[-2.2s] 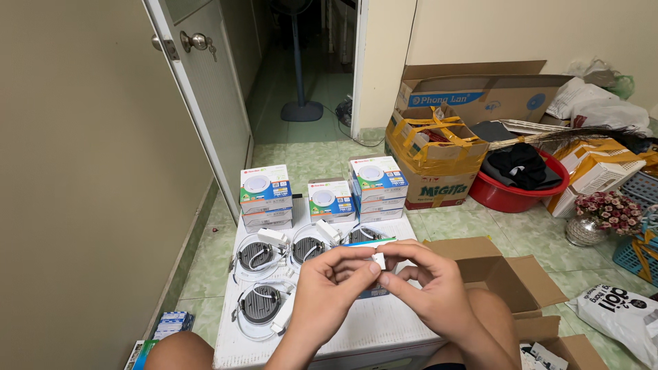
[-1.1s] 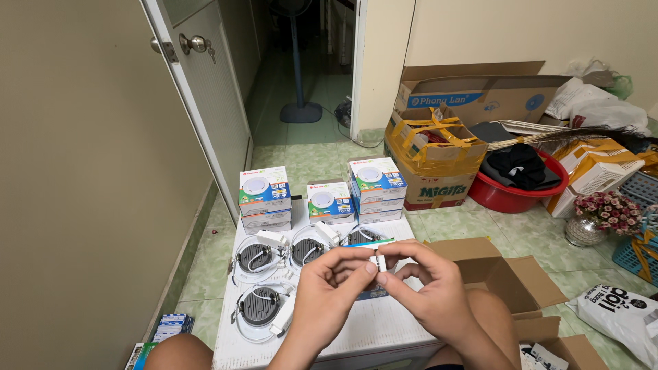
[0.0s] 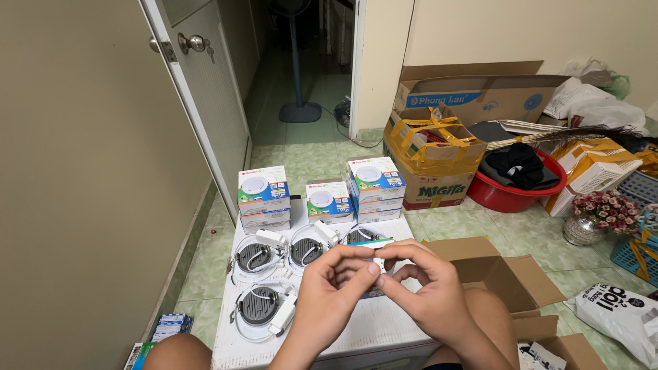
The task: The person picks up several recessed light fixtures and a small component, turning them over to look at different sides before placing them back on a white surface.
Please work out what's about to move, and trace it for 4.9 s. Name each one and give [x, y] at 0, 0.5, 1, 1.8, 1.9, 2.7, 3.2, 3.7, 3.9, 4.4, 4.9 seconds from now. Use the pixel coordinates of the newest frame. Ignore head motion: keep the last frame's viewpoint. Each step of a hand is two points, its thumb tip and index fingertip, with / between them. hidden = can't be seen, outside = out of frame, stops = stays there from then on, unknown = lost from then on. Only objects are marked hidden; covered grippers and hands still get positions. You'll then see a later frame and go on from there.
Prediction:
small white wire connector: [379, 265] [379, 264] [376, 266] [388, 270] [393, 279] hidden hidden hidden hidden hidden hidden
left hand: [376, 268]/[376, 256] [375, 266]/[376, 258] [368, 264]/[376, 258] [341, 262]/[344, 254] [338, 265]/[343, 264] [338, 266]/[341, 271] [343, 266]/[342, 260] [341, 266]/[341, 249] [342, 276]/[345, 258] [341, 278]/[346, 269] [346, 293]/[334, 246]
right hand: [379, 276]/[377, 257] [380, 277]/[378, 257] [380, 277]/[380, 258] [391, 277]/[389, 263] [394, 288]/[392, 275] [369, 288]/[364, 277] [401, 256]/[391, 241] [391, 263]/[393, 236] [392, 266]/[386, 256] [391, 271]/[387, 267] [385, 287]/[386, 253]

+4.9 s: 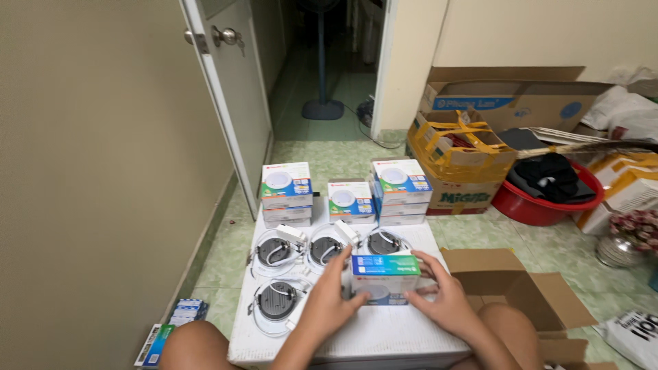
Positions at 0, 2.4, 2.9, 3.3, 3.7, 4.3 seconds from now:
white and blue downlight box: [385, 280] [285, 171] stops
round recessed light with wired driver: [278, 301] [278, 301] [279, 300] [317, 295] [347, 292] [354, 283]
left hand: [365, 293]/[355, 245] [278, 273]/[286, 247] [288, 319]/[275, 275] [325, 316]/[308, 267] [358, 312]/[342, 264] [333, 276]/[367, 266]

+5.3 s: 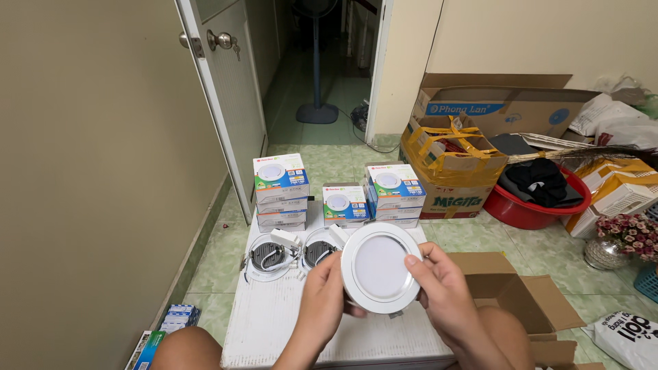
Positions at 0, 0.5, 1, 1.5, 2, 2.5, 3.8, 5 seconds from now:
round recessed light with wired driver: [381, 267] [385, 250] [391, 244] [393, 247] [392, 242] [388, 233] [398, 227] [397, 221]
left hand: [345, 255]/[368, 260] [344, 247]/[357, 241] [348, 248]/[359, 237] [349, 250]/[360, 234] [350, 243]/[359, 237] [346, 233]/[356, 229] [388, 256]/[362, 216] [368, 255]/[373, 220]
right hand: [410, 259]/[408, 264] [417, 254]/[417, 256] [420, 257]/[423, 250] [423, 258]/[428, 251] [425, 253]/[425, 242] [426, 238]/[414, 215] [430, 245]/[424, 204] [412, 272]/[432, 220]

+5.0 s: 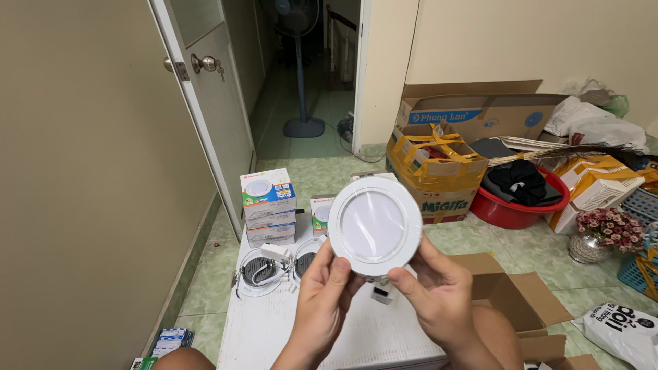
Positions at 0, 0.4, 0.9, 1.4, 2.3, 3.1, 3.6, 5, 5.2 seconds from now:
round recessed light with wired driver: [374, 226] [368, 235] [371, 234] [374, 229] [385, 236] [383, 243] [382, 240] [383, 244] [383, 246]
left hand: [349, 260]/[353, 227] [355, 262]/[369, 236] [351, 264]/[360, 235] [353, 268]/[349, 232] [394, 282]/[361, 237] [349, 262]/[337, 225] [346, 248]/[353, 258] [347, 251]/[356, 248] [348, 251]/[357, 250]
right hand: [392, 274]/[409, 223] [368, 287]/[392, 249] [378, 287]/[400, 248] [405, 261]/[407, 234] [408, 258]/[389, 238] [419, 243]/[409, 233] [419, 236]/[407, 236] stops

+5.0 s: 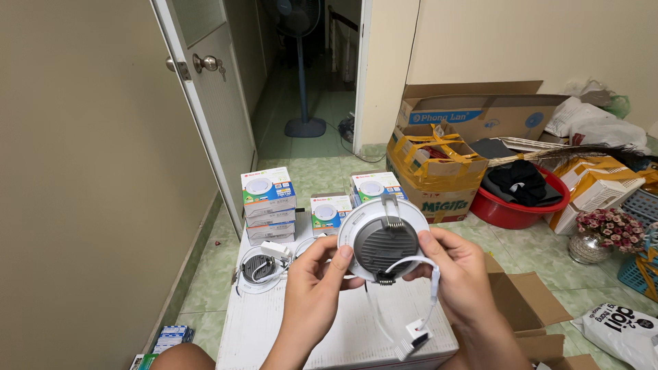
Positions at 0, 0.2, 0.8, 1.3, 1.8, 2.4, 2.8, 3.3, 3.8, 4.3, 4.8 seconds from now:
round recessed light with wired driver: [383, 242] [383, 244] [385, 251] [384, 251] [380, 238] [395, 247] [383, 241] [375, 241] [363, 260] [372, 262] [366, 249]
left hand: [347, 248]/[356, 246] [348, 249]/[357, 247] [351, 251]/[353, 254] [353, 250]/[350, 255] [348, 251]/[345, 241] [387, 280]/[372, 247] [357, 262]/[349, 242] [339, 252]/[338, 237] [356, 262]/[351, 253] [343, 268]/[344, 254] outside/[409, 344]
right hand: [422, 235]/[409, 237] [421, 236]/[408, 239] [414, 238]/[403, 221] [415, 234]/[401, 227] [420, 236]/[406, 238] [401, 250]/[395, 254] [420, 244]/[411, 248] [419, 248]/[409, 248] [382, 294]/[387, 279] [399, 275]/[394, 266] [396, 255]/[389, 255]

